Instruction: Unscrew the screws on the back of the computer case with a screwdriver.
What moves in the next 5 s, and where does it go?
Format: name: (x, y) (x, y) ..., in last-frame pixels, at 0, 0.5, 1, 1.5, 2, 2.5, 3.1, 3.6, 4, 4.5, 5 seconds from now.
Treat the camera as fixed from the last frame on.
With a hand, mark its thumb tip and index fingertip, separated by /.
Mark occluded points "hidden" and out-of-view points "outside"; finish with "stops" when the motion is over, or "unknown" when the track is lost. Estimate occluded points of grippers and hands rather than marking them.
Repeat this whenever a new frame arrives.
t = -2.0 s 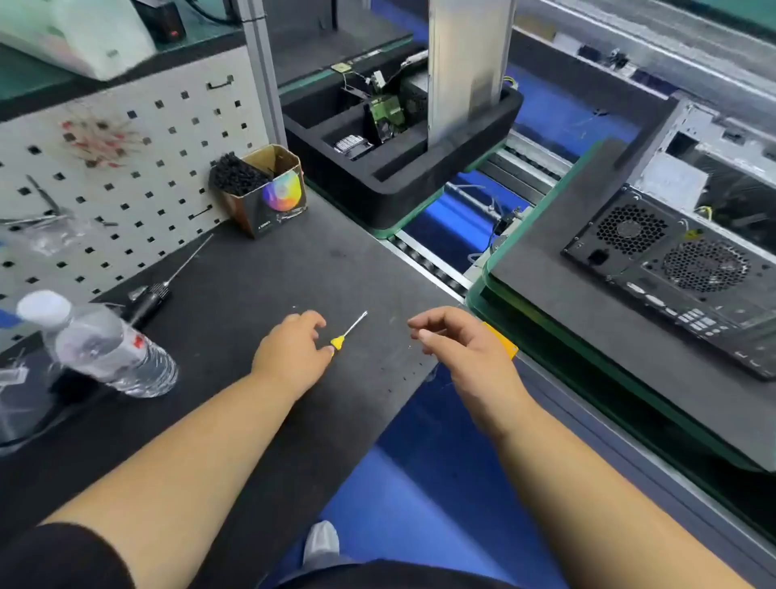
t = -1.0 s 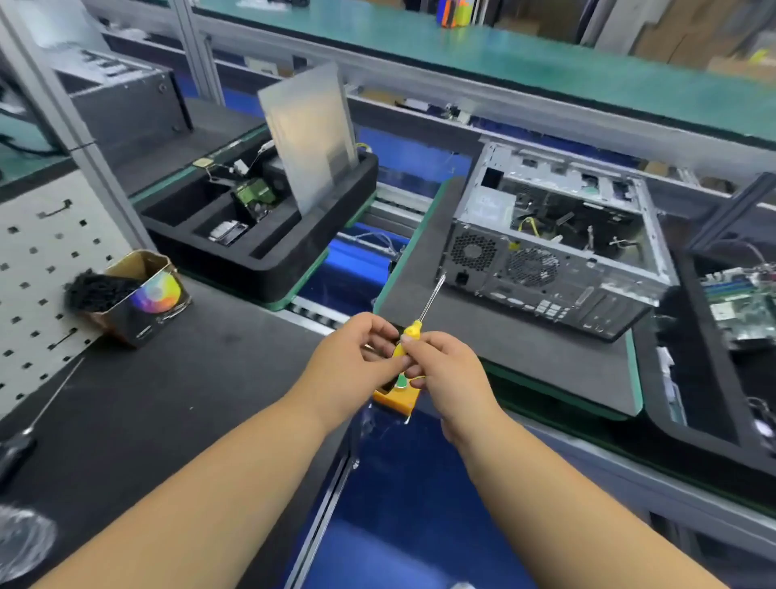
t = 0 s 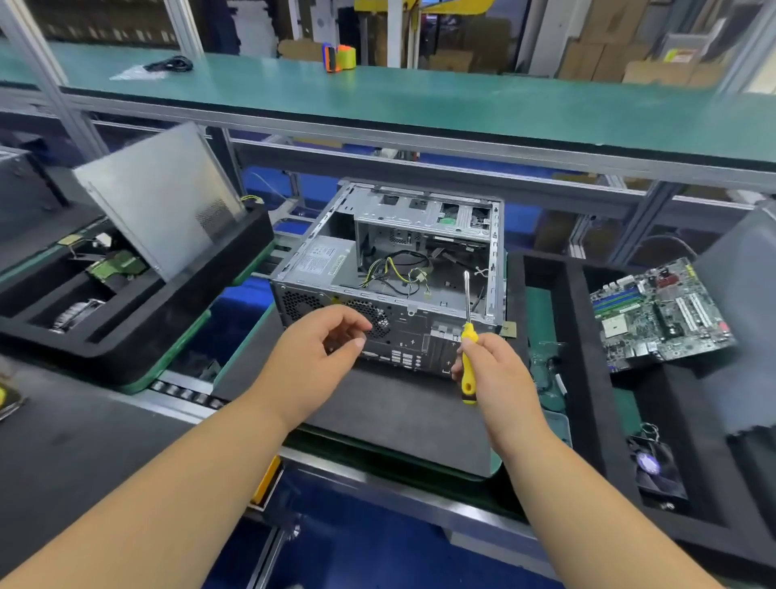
yellow and black screwdriver: (469, 336) (471, 301) (463, 303) (502, 293) (479, 315) (454, 344) (456, 349) (449, 353) (450, 349) stops
open computer case: (394, 270) (393, 270) (396, 272) (414, 270) (423, 269) stops
left hand: (357, 343)/(371, 330) (367, 312)/(373, 283) (375, 306)/(378, 287) (415, 303)/(412, 284) (429, 316)/(440, 284) (430, 309)/(447, 298) (429, 307)/(447, 294) (440, 299)/(448, 287) stops
right hand: (464, 343)/(459, 364) (451, 323)/(457, 309) (449, 316)/(448, 308) (487, 306)/(485, 299) (477, 328)/(480, 321) (455, 353)/(451, 345) (458, 352)/(453, 353) (453, 351)/(429, 357) (454, 345)/(436, 360) (455, 338)/(428, 348) (443, 342)/(436, 361)

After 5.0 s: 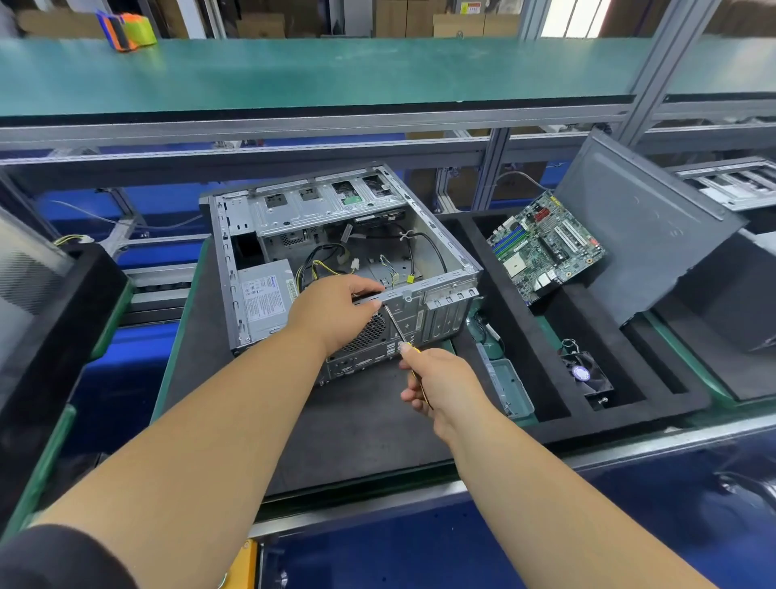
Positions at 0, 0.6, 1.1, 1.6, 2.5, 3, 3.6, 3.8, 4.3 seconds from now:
right hand: (401, 344)/(402, 367) (404, 343)/(390, 374) (406, 344)/(414, 373) (405, 345)/(395, 361) (405, 347)/(388, 357) (412, 349)/(420, 352) (406, 347)/(389, 359) (411, 342)/(406, 364) (410, 343)/(388, 365)

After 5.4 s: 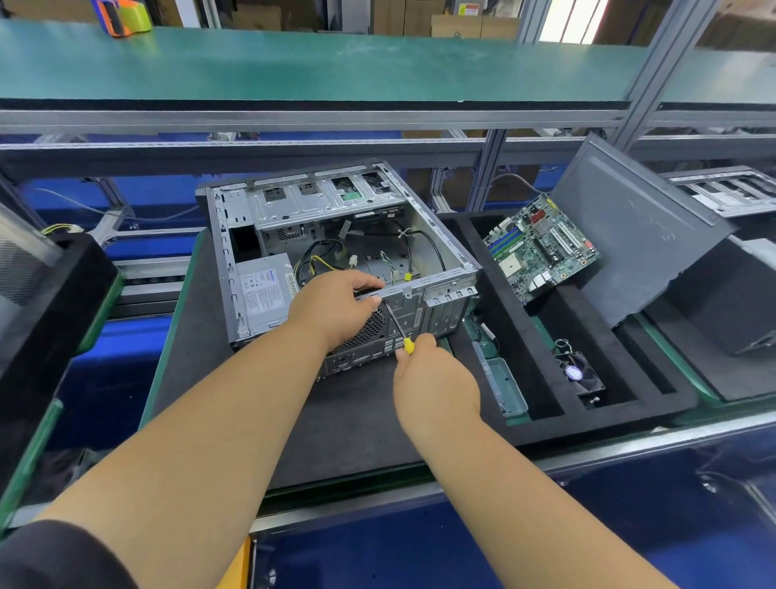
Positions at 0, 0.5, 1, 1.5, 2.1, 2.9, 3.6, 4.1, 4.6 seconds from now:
left hand: (374, 293)/(382, 280) (375, 293)/(382, 280) (373, 293)/(382, 280) (374, 293)/(382, 280) (374, 292)/(383, 279) (380, 314)/(390, 326) (381, 301)/(396, 307) (385, 297)/(396, 306) (389, 296)/(395, 304)
right hand: (404, 347)/(416, 355) (408, 342)/(393, 363) (409, 339)/(424, 344) (407, 338)/(393, 361) (413, 344)/(425, 357) (413, 344)/(393, 354) (400, 348)/(396, 359) (407, 349)/(388, 365) (399, 345)/(401, 355)

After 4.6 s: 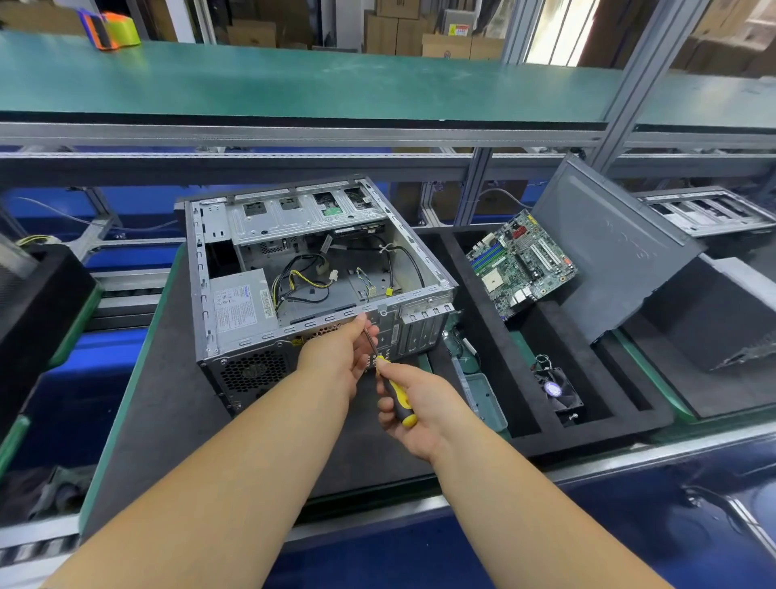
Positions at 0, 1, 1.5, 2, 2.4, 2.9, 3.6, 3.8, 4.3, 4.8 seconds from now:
yellow and black screwdriver: (384, 367) (386, 366) (391, 368) (392, 366) (393, 367) (453, 368) (525, 353) (512, 360) (493, 317) (368, 347)
left hand: (364, 313)/(369, 321) (363, 320)/(368, 322) (362, 322)/(373, 322) (364, 316)/(372, 320) (364, 322)/(372, 324) (394, 322)/(408, 329) (485, 361)/(495, 370) (469, 361)/(478, 365) (467, 334)/(479, 324) (325, 329)/(331, 331)
right hand: (371, 364)/(373, 374) (370, 371)/(384, 372) (389, 370)/(384, 367) (385, 377)/(389, 365) (384, 374)/(394, 369) (438, 377)/(440, 376) (501, 365)/(506, 368) (501, 373)/(500, 368) (485, 329)/(490, 325) (362, 358)/(368, 358)

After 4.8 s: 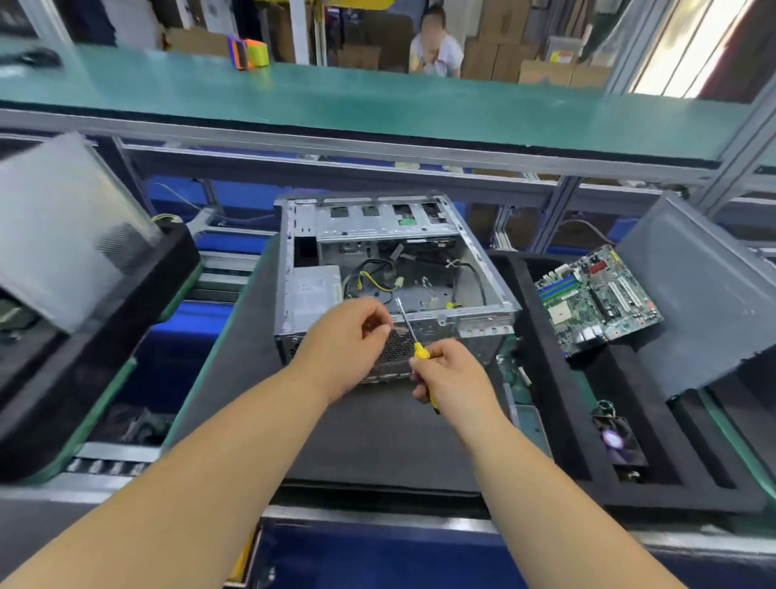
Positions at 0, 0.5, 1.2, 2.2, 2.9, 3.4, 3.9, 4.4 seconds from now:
yellow and black screwdriver: (421, 352) (372, 378) (377, 378) (369, 378) (375, 374) (363, 379) (375, 376) (364, 379)
left hand: (384, 327)/(389, 329) (348, 357)/(360, 305) (355, 337)/(361, 308) (357, 323)/(360, 305) stops
right hand: (413, 361)/(419, 362) (367, 384)/(369, 388) (372, 378)/(371, 391) (374, 374)/(352, 381) (370, 372)/(378, 384) (366, 375)/(349, 395) (370, 377)/(380, 394) (371, 364)/(352, 396)

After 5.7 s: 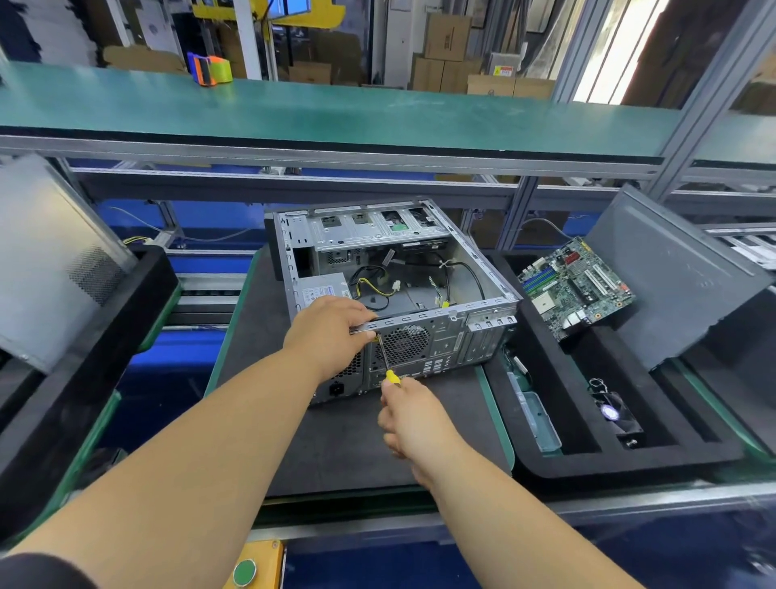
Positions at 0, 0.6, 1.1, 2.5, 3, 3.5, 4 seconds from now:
right hand: (389, 381)/(388, 397) (394, 377)/(378, 387) (393, 376)/(392, 391) (398, 381)/(404, 398) (398, 371)/(391, 400) (393, 383)/(402, 401) (397, 377)/(387, 401)

